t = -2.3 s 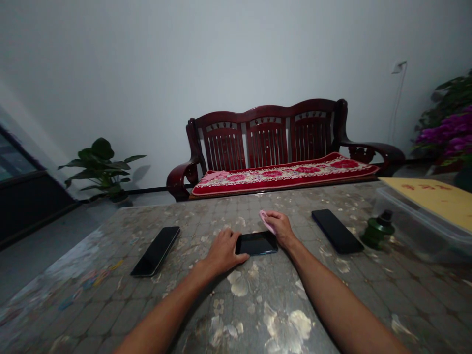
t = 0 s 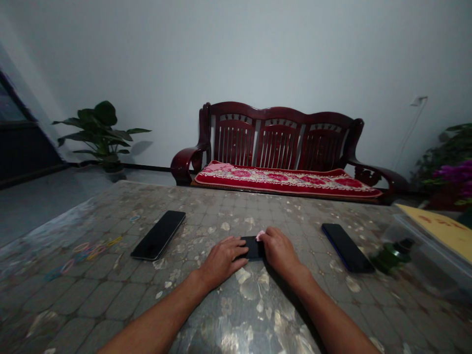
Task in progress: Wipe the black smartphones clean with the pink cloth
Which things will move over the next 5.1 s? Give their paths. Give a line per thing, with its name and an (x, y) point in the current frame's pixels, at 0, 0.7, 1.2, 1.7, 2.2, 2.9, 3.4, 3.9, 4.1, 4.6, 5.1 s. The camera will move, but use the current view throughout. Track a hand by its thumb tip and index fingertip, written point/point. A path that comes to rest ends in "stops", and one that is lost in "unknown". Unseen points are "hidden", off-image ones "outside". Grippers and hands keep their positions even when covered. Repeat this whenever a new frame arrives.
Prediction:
black smartphone: (256, 248) (259, 248) (259, 247) (259, 248) (256, 247) (262, 246) (262, 246) (262, 246) (261, 243) (250, 240) (251, 242)
pink cloth: (260, 236) (271, 234) (270, 236) (274, 240) (262, 246) (281, 230) (280, 232) (289, 236) stops
left hand: (245, 262)/(250, 253) (245, 260)/(251, 252) (245, 260)/(250, 251) (244, 260)/(250, 251) (244, 260)/(250, 251) (245, 262)/(250, 239) (246, 259)/(251, 240) (245, 261)/(249, 240) (245, 262)/(244, 239) (249, 258)/(240, 239) (256, 250)/(246, 248)
right hand: (263, 240)/(258, 241) (274, 238)/(268, 239) (277, 239)/(268, 240) (280, 243)/(273, 243) (272, 248)/(263, 249) (287, 234)/(279, 229) (285, 232)/(277, 228) (278, 269)/(273, 275) (275, 266)/(271, 275) (264, 260)/(258, 259) (257, 251)/(258, 249)

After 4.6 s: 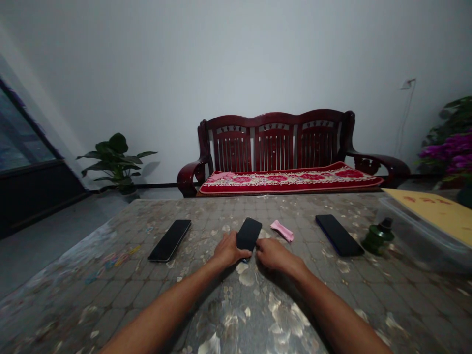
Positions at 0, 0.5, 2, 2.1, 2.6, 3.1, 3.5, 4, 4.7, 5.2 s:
black smartphone: (248, 237) (247, 238) (292, 207) (302, 207) (330, 224) (332, 227) (331, 226) (331, 226) (338, 232) (338, 232)
left hand: (248, 253)/(239, 238) (252, 244)/(244, 245) (242, 236)/(242, 234) (242, 238)/(243, 235) (243, 239)/(245, 237) (243, 240)/(246, 238) (243, 240)/(246, 238) (243, 240)/(247, 238) (240, 238)/(243, 233) (217, 230)/(217, 219)
right hand: (260, 253)/(256, 253) (253, 246)/(255, 244) (290, 220)/(299, 198) (301, 221)/(310, 198) (333, 238)/(341, 212) (334, 239)/(344, 216) (333, 238)/(345, 216) (334, 241)/(341, 217) (283, 227)/(286, 219) (279, 232)/(279, 223)

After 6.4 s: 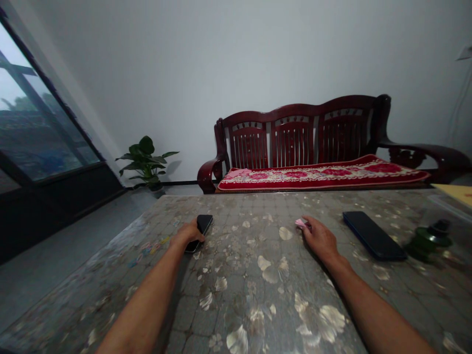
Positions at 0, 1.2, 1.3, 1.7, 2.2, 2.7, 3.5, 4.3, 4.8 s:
black smartphone: (199, 231) (272, 240) (276, 242) (285, 243) (290, 243) (290, 243) (283, 244) (274, 244) (269, 246)
pink cloth: (301, 223) (314, 219) (312, 219) (312, 219) (311, 219) (311, 219) (312, 219) (293, 232) (275, 235)
left hand: (202, 241)/(198, 221) (265, 259)/(265, 220) (269, 262)/(270, 222) (276, 265)/(281, 227) (277, 262)/(285, 227) (275, 261)/(285, 227) (274, 261)/(277, 233) (259, 256)/(264, 250) (262, 261)/(265, 252)
right hand: (305, 226)/(302, 218) (314, 220)/(313, 212) (314, 221)/(312, 212) (312, 220)/(310, 213) (312, 221)/(310, 213) (310, 220)/(309, 214) (311, 219)/(310, 214) (293, 232)/(292, 234) (283, 238)/(279, 239)

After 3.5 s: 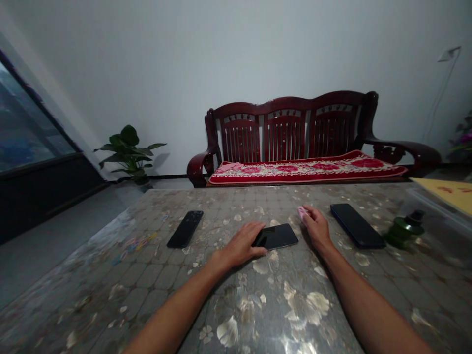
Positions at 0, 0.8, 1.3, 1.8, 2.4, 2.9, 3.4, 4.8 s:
black smartphone: (274, 237) (269, 238) (264, 240) (259, 241) (269, 239) stops
pink cloth: (302, 211) (285, 224) (267, 228) (259, 230) (249, 232) (272, 226) (282, 224) (280, 237)
left hand: (264, 253)/(268, 226) (251, 249)/(256, 243) (253, 254)/(256, 244) stops
right hand: (301, 212)/(300, 207) (283, 225)/(283, 227) (274, 230)/(270, 232) (264, 231)/(261, 233) (253, 233)/(250, 237) (275, 228)/(272, 231) (286, 228)/(281, 230) (284, 239)/(279, 243)

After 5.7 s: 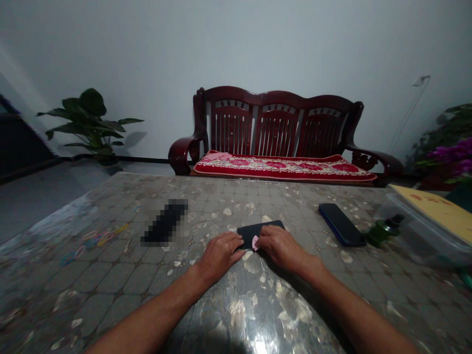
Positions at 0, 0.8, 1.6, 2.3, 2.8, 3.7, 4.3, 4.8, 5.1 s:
black smartphone: (255, 233) (251, 237) (256, 235) (255, 235) (258, 235) (262, 236) (265, 241) stops
pink cloth: (255, 243) (248, 225) (269, 225) (263, 232) (267, 231) (280, 219) (284, 216) (282, 217) (277, 218)
left hand: (243, 249)/(245, 245) (243, 250)/(243, 249) (243, 252)/(243, 248) (242, 251)/(243, 247) (244, 249)/(245, 242) (245, 252)/(247, 234) (263, 268)/(254, 249) (258, 268)/(264, 263) (259, 270)/(267, 266)
right hand: (260, 244)/(256, 249) (252, 226)/(247, 229) (275, 228)/(268, 228) (269, 235)/(262, 236) (273, 234)/(265, 235) (282, 220)/(278, 220) (283, 215)/(281, 218) (280, 215)/(277, 219) (276, 218)/(272, 218)

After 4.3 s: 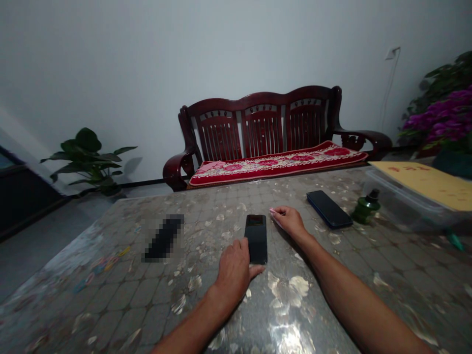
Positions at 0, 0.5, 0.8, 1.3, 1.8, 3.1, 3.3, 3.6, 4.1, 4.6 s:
pink cloth: (273, 211) (271, 212) (265, 215) (260, 214) (249, 217) (256, 215) (256, 224) (257, 225) (253, 237) (254, 237)
left hand: (257, 264)/(247, 247) (251, 265)/(256, 259) (251, 266)/(259, 262) (252, 266)/(259, 263) (252, 265)/(258, 263) (250, 266)/(260, 262) (251, 265)/(259, 262) (251, 265)/(260, 262) (253, 265)/(258, 265) (256, 263)/(256, 267)
right hand: (270, 211)/(270, 214) (267, 211)/(268, 216) (264, 215)/(262, 216) (261, 215)/(261, 217) (251, 216)/(251, 219) (260, 216)/(256, 218) (260, 224)/(255, 227) (260, 227)/(256, 230) (258, 238)/(253, 241) (261, 241)/(255, 245)

